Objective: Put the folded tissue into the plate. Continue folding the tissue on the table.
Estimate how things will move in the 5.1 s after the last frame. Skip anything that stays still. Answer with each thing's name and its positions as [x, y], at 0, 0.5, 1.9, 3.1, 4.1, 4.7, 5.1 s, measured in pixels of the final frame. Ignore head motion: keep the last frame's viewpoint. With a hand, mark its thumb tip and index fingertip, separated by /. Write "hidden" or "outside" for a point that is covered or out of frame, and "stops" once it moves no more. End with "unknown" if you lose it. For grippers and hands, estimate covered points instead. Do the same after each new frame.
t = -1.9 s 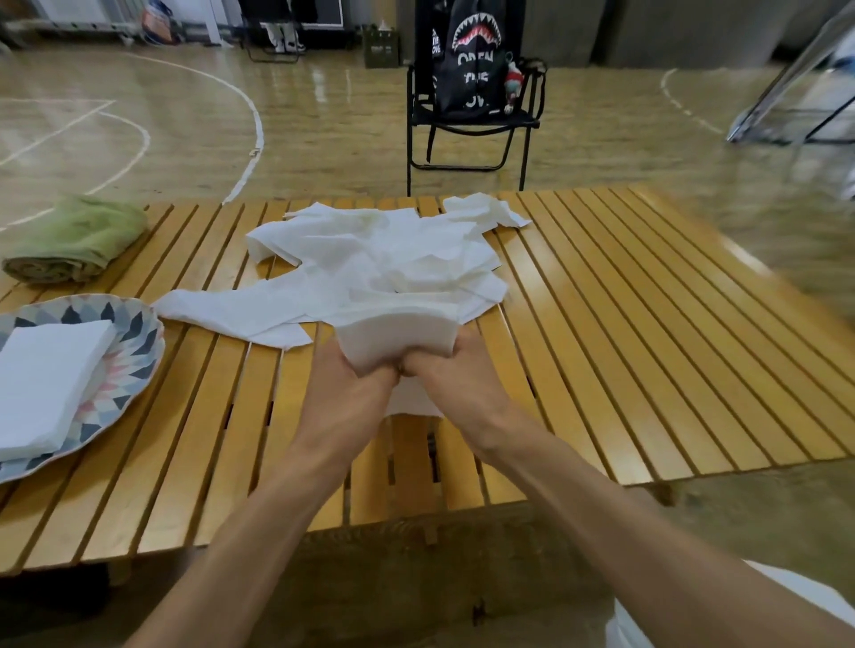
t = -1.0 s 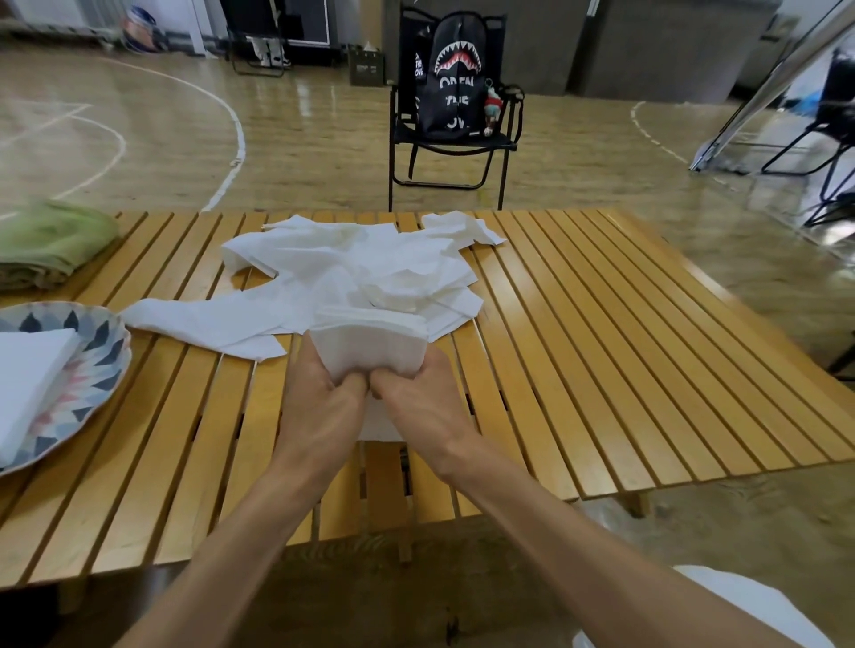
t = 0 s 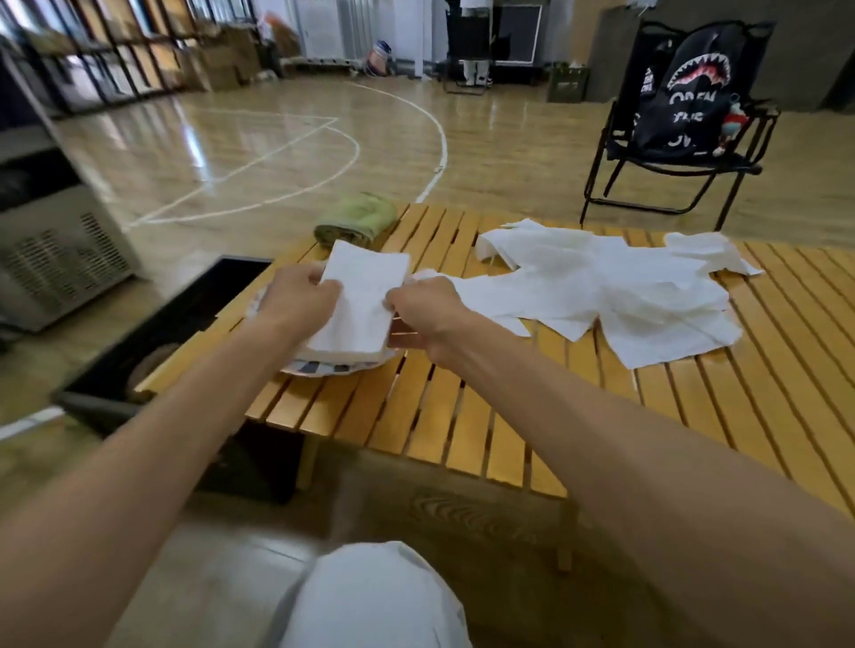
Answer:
stack of folded white tissues: [358, 299] [333, 312] hidden [341, 315] stops
white tissue: hidden hidden [733, 312] [756, 340] [722, 415] [698, 419] [698, 419]
white tissue: hidden hidden hidden hidden [656, 306] [669, 283] [721, 308]
left hand: [339, 280]/[349, 278] [314, 296]/[312, 285] [623, 335]/[619, 308] [594, 324]/[594, 309] [616, 424]/[624, 406] [598, 378]/[603, 350] [612, 352]/[599, 321]
right hand: [391, 309]/[390, 297] [355, 305]/[369, 299] [664, 317]/[659, 330] [665, 374]/[645, 355] [645, 376]/[634, 346] [695, 300]/[695, 280] [806, 269]/[803, 266]

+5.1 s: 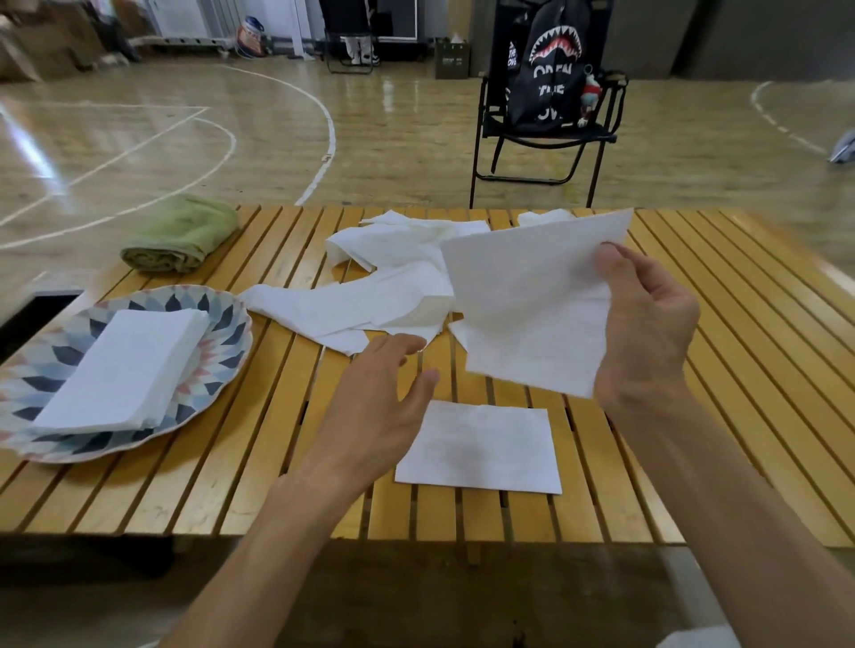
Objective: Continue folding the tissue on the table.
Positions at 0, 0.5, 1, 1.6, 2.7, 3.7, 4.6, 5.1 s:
white tissue: [537, 301] [478, 338] [457, 361] [450, 364] [455, 368] [477, 433] [476, 445] [474, 450]
left hand: [437, 366]/[427, 330] [436, 345]/[412, 306] [415, 338]/[410, 324] [403, 328]/[400, 323] [396, 328]/[396, 313] [422, 404]/[421, 377] [403, 409]/[408, 370] [448, 437]/[457, 410]
right hand: [600, 253]/[597, 250] [531, 303]/[524, 281] [490, 353]/[484, 322] [494, 350]/[493, 313] [503, 332]/[497, 312] [528, 408]/[521, 383] [526, 411]/[523, 391] [483, 426]/[477, 412]

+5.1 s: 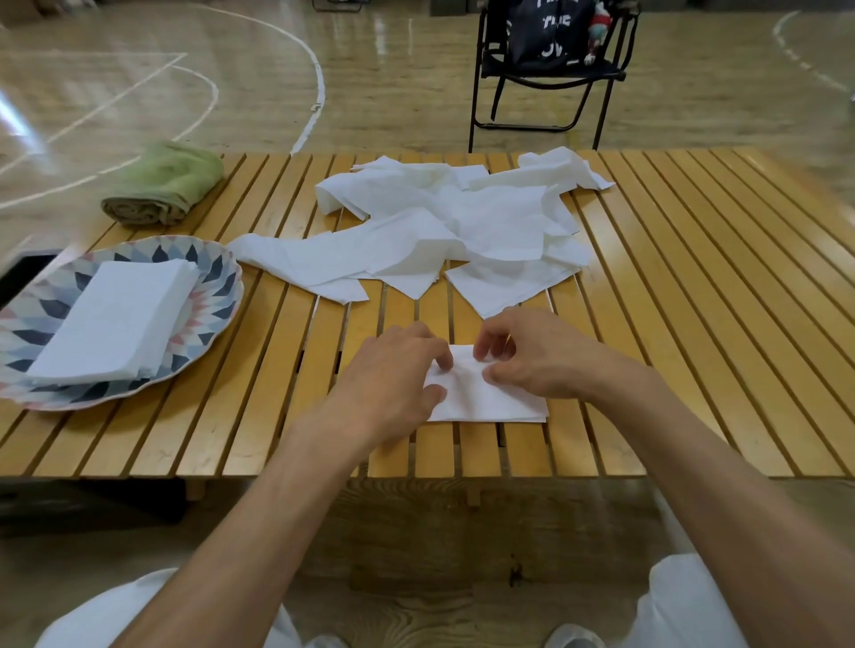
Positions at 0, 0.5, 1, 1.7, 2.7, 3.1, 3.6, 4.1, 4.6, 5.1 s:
white tissue: [505, 283] [505, 283] [501, 276] [445, 302] [461, 335] [464, 368] [462, 377] [467, 378] stops
left hand: [446, 380]/[455, 355] [429, 340]/[430, 323] [423, 335]/[424, 312] [423, 303]/[429, 310] [396, 323]/[392, 346] [403, 351]/[399, 364] [395, 342]/[380, 341] [434, 383]/[447, 359] [440, 344]/[446, 320] [437, 328]/[443, 308]
right hand: [481, 370]/[476, 357] [505, 297]/[504, 281] [486, 321]/[483, 315] [458, 309]/[454, 265] [523, 330]/[523, 334] [524, 361]/[526, 367] [519, 347]/[535, 357] [486, 353]/[481, 356] [479, 279]/[501, 243] [540, 220]/[543, 213]

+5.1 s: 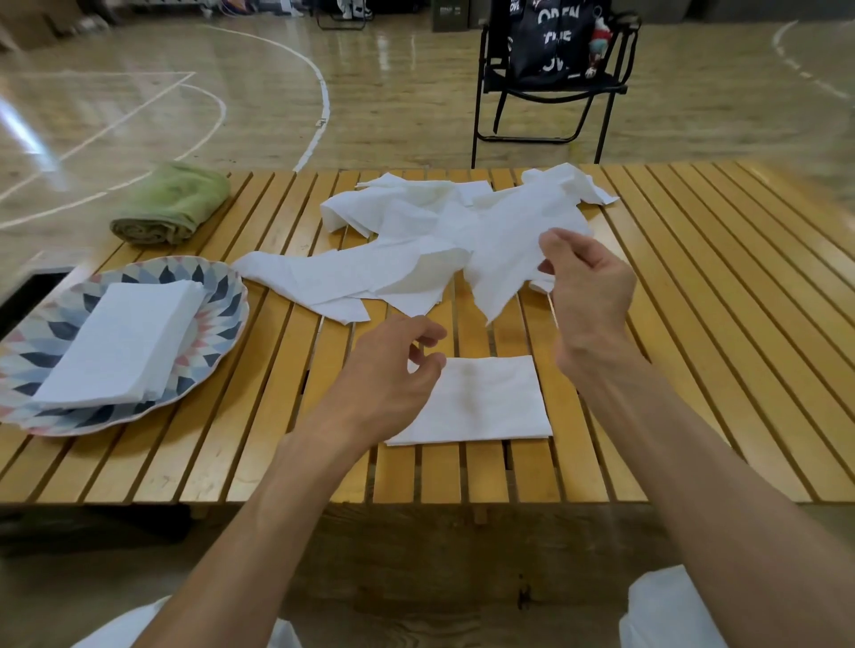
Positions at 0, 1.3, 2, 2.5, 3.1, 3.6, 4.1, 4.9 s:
white tissue: [510, 249] [438, 304] [457, 302] [460, 315] [468, 362] [472, 395] [470, 403] [477, 409]
left hand: [442, 350]/[448, 329] [370, 254]/[380, 271] [379, 271]/[403, 255] [359, 273]/[407, 281] [413, 337]/[424, 312] [420, 376]/[429, 353] [418, 380]/[426, 355] [445, 401]/[454, 364]
right hand: [544, 240]/[548, 233] [527, 232]/[453, 267] [511, 271]/[489, 256] [532, 257]/[507, 268] [496, 351]/[496, 319] [510, 373]/[509, 349] [512, 380]/[509, 353] [493, 385]/[480, 369]

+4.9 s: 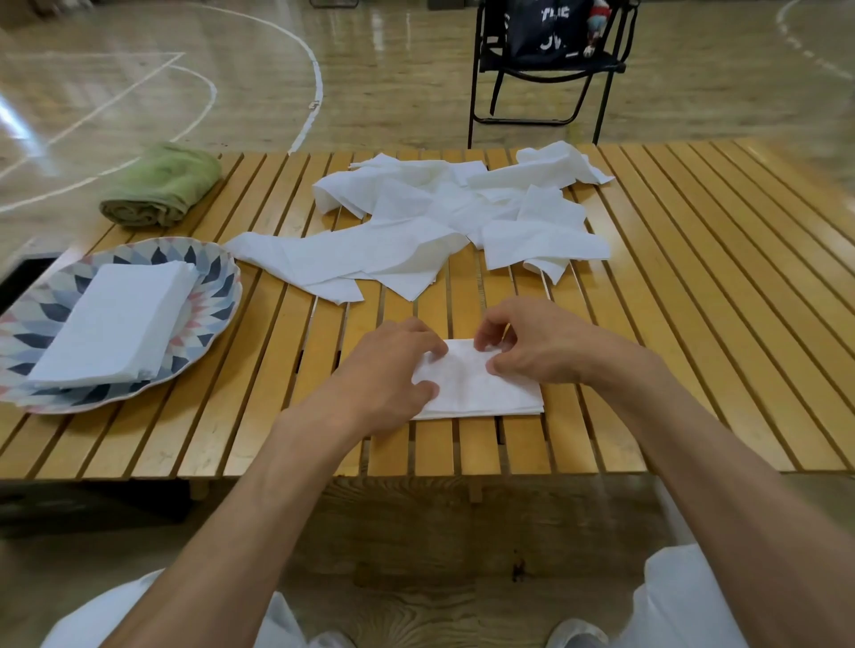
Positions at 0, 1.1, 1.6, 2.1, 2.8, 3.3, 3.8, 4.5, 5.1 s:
white tissue: [541, 243] [541, 243] [493, 272] [440, 270] [456, 325] [460, 367] [459, 376] [466, 384] [446, 287]
left hand: [439, 378]/[448, 342] [449, 347]/[452, 315] [465, 328]/[430, 251] [420, 267]/[427, 273] [411, 309]/[416, 316] [409, 350]/[403, 363] [408, 365]/[389, 370] [437, 376]/[445, 359] [447, 288]/[446, 256]
right hand: [486, 362]/[473, 346] [535, 294]/[554, 251] [513, 233]/[522, 226] [484, 266]/[505, 194] [503, 315]/[503, 332] [503, 348]/[520, 361] [503, 367]/[523, 367] [482, 374]/[487, 358] [472, 286]/[457, 255]

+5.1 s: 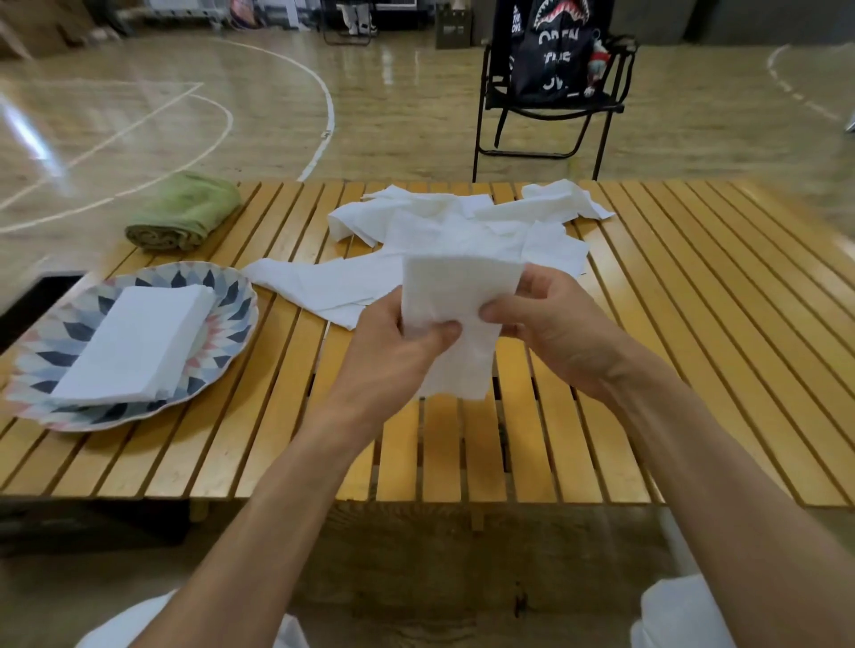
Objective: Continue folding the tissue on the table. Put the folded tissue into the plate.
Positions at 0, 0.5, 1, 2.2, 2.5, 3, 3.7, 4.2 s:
white tissue: [457, 318] [460, 328] [389, 305] [144, 326] stops
left hand: [459, 319]/[458, 289] [449, 342]/[477, 307] [371, 312]/[358, 287] [98, 305]/[90, 291] [99, 317]/[86, 308] [91, 323]/[87, 329] [107, 325]/[100, 329] [106, 321]/[96, 328]
right hand: [482, 318]/[467, 288] [467, 355]/[448, 342] [409, 314]/[390, 297] [159, 312]/[176, 302] [167, 319]/[183, 316] [171, 329]/[181, 333] [158, 328]/[184, 328] [172, 316]/[175, 328]

